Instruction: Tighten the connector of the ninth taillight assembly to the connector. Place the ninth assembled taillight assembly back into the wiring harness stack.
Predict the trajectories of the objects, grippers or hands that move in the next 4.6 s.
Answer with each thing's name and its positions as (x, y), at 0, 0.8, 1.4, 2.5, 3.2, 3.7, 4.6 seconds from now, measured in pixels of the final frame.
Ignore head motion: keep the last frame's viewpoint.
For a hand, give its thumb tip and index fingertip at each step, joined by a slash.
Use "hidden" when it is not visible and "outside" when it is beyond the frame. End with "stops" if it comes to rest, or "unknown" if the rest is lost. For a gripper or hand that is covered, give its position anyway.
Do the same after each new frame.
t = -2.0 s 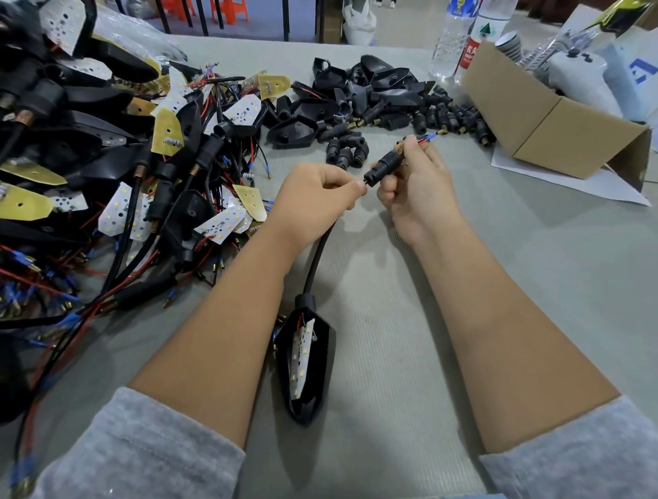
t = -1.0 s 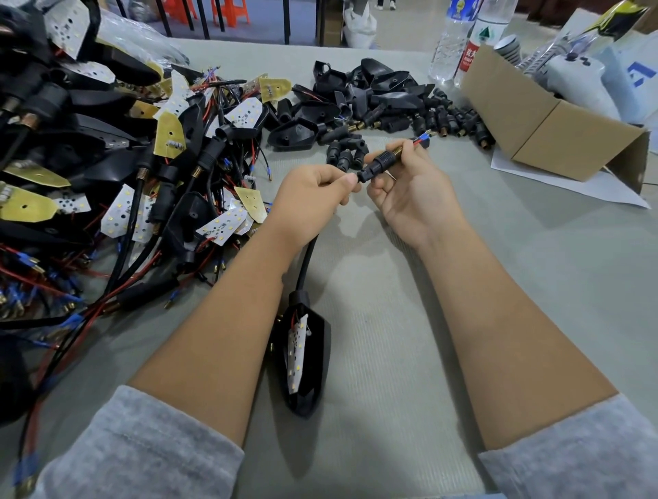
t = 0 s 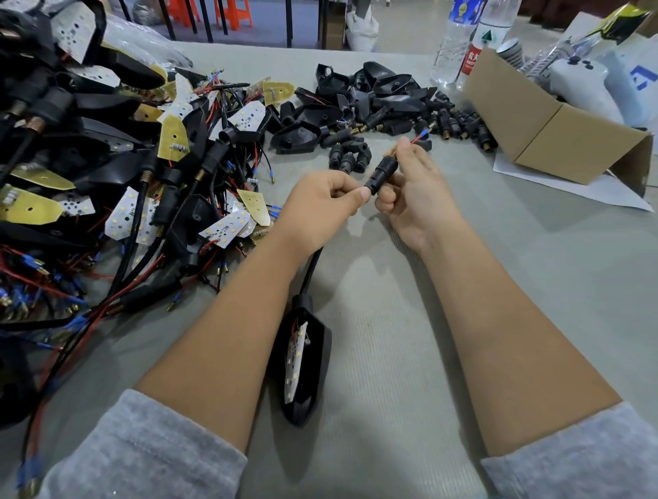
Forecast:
black taillight with LED board and cable: (300, 360) (301, 349) (304, 343) (310, 338) (306, 309) (313, 284) (332, 239)
left hand: (367, 190)/(368, 199) (357, 184)/(355, 182) (350, 178)/(351, 176) (358, 180)/(362, 188) (363, 188)/(369, 210) (361, 187)/(364, 218) (357, 178)/(368, 204)
right hand: (398, 141)/(392, 161) (374, 154)/(383, 161) (371, 159)/(379, 162) (381, 148)/(386, 158) (365, 160)/(371, 163) (383, 154)/(393, 161) (379, 151)/(381, 156)

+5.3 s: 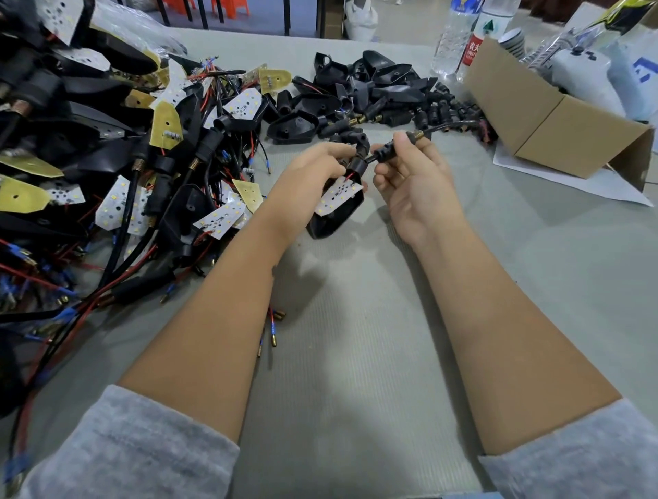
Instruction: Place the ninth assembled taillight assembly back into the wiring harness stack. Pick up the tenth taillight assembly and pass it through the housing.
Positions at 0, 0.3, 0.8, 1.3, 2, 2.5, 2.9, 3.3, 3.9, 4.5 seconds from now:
black taillight with LED board and cable: (337, 204) (339, 184) (335, 184) (333, 180) (306, 117) (264, 109) (188, 61) (109, 62) (129, 76) (129, 76)
black cylindrical connector: (389, 150) (395, 148) (384, 158) (386, 162) (375, 131) (331, 137) (237, 117) (191, 120) (123, 126) (123, 126)
left hand: (338, 173)/(359, 156) (330, 184)/(349, 147) (343, 191)/(352, 159) (328, 162)/(347, 158) (264, 112)/(291, 121) (298, 130)/(320, 121) (228, 96)/(228, 95) (123, 90)/(105, 50) (231, 110)/(264, 106) (283, 171)/(294, 133)
right hand: (390, 138)/(396, 142) (426, 134)/(400, 140) (418, 140)/(411, 151) (428, 142)/(422, 155) (418, 142)/(415, 147) (383, 141)/(381, 142) (276, 130)/(270, 144) (164, 208)/(100, 183) (245, 213)/(257, 200) (404, 139)/(405, 139)

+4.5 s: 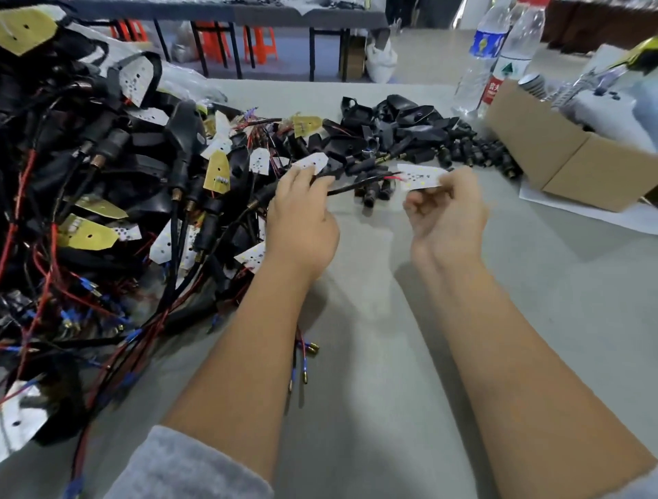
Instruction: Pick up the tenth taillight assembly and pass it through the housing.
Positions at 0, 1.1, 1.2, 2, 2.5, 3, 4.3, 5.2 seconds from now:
white and yellow LED board with cable: (419, 177) (501, 169) (514, 176) (545, 213) (534, 246) (462, 198) (503, 282) (517, 258)
black taillight housing: hidden hidden hidden hidden hidden hidden (354, 213) (335, 204)
left hand: (315, 209)/(325, 174) (360, 194)/(359, 204) (361, 196)/(358, 209) (353, 197)/(356, 210) (345, 197)/(352, 209) (304, 177)/(319, 190) (334, 183)/(345, 191) (321, 189)/(330, 180)
right hand: (431, 181)/(432, 182) (383, 183)/(367, 178) (401, 171)/(382, 178) (384, 181)/(376, 188) (358, 191)/(361, 169) (340, 166)/(340, 134) (355, 202)/(349, 214) (383, 205)/(383, 185)

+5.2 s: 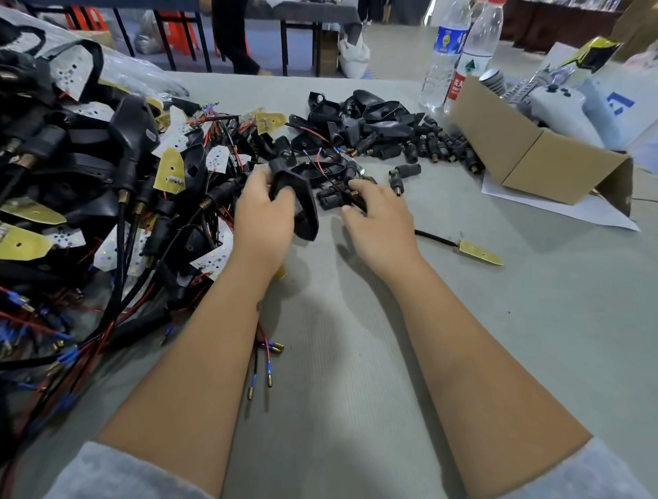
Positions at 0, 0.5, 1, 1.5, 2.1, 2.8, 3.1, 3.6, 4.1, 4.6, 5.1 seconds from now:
white and yellow LED board with cable: (479, 252) (488, 260) (510, 246) (521, 240) (518, 240) (517, 242) (516, 242) (480, 241) (462, 242) (443, 243) (335, 193)
black taillight housing: (298, 203) (304, 206) (304, 210) (292, 193) (318, 184) (326, 184) (327, 187) (317, 190) (307, 185) (329, 201) (315, 184)
left hand: (284, 188)/(292, 178) (295, 177)/(314, 184) (298, 177)/(321, 177) (275, 195)/(261, 165) (311, 195)/(309, 167) (315, 179)/(314, 187) (312, 179)/(317, 181) (273, 166)/(293, 175) (257, 173)/(265, 172) (299, 176)/(312, 174) (260, 170)/(266, 161)
right hand: (349, 203)/(348, 182) (344, 191)/(347, 212) (324, 206)/(313, 201) (339, 182)/(335, 187) (333, 191)/(322, 192) (325, 199)/(313, 194) (339, 204)/(344, 191) (342, 211)/(338, 191) (356, 206)/(340, 198) (337, 206)/(330, 191) (358, 200)/(348, 192)

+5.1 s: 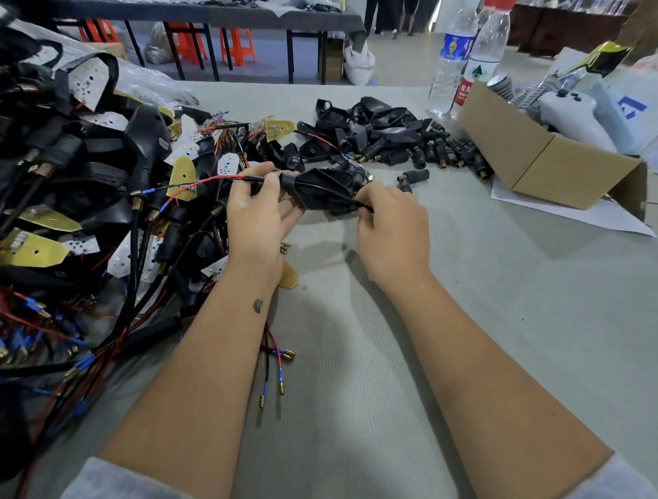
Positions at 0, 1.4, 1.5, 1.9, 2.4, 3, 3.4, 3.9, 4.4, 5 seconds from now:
white and yellow LED board with cable: (344, 200) (350, 195) (351, 196) (362, 198) (371, 195) (341, 202) (339, 209) (324, 223) (352, 271) (370, 271)
black taillight housing: (324, 190) (319, 191) (319, 191) (326, 193) (331, 192) (332, 204) (337, 208) (331, 226) (349, 278) (370, 276)
left hand: (270, 177)/(276, 168) (277, 186)/(289, 176) (277, 186)/(290, 176) (280, 184)/(293, 177) (282, 180)/(295, 175) (299, 183)/(305, 179) (295, 179)/(301, 176) (287, 176)/(299, 180) (360, 212)/(363, 228) (369, 240)/(386, 225)
right hand: (367, 206)/(357, 199) (353, 209)/(356, 186) (352, 212)/(355, 187) (366, 222)/(367, 195) (377, 211)/(378, 191) (350, 202)/(356, 196) (348, 209)/(349, 196) (328, 222)/(324, 219) (358, 182)/(336, 202) (375, 182)/(365, 194)

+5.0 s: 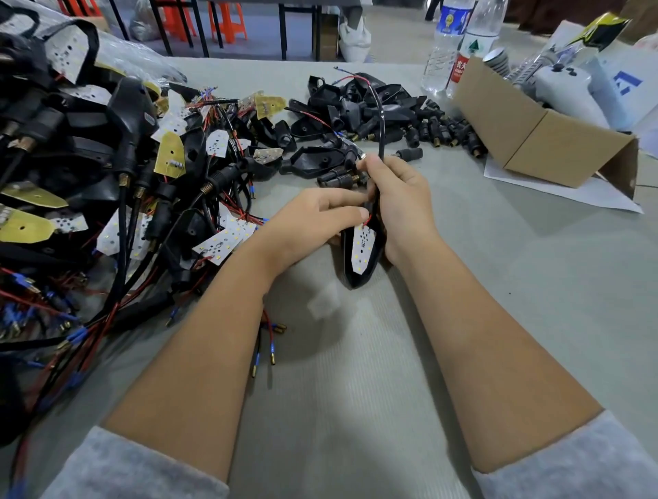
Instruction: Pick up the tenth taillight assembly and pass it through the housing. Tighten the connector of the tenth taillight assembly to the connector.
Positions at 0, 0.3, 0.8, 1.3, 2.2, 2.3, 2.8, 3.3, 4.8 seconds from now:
white and yellow LED board with cable: (362, 248) (358, 246) (357, 240) (354, 245) (356, 251) (356, 257) (385, 289) (406, 290) (302, 288)
black taillight housing: (362, 253) (357, 250) (357, 244) (354, 248) (356, 255) (356, 261) (385, 291) (404, 292) (361, 352)
left hand: (361, 217)/(377, 202) (355, 227)/(373, 194) (355, 217)/(369, 184) (355, 223)/(354, 182) (353, 235)/(336, 175) (351, 211)/(338, 180) (275, 162)/(291, 158) (259, 169)/(266, 164) (325, 178)/(334, 180)
right hand: (367, 158)/(356, 170) (384, 154)/(363, 169) (377, 157)/(363, 169) (370, 157)/(355, 170) (343, 176)/(345, 201) (335, 183)/(341, 208) (321, 232)/(336, 246) (326, 248)/(342, 265) (360, 193)/(346, 177)

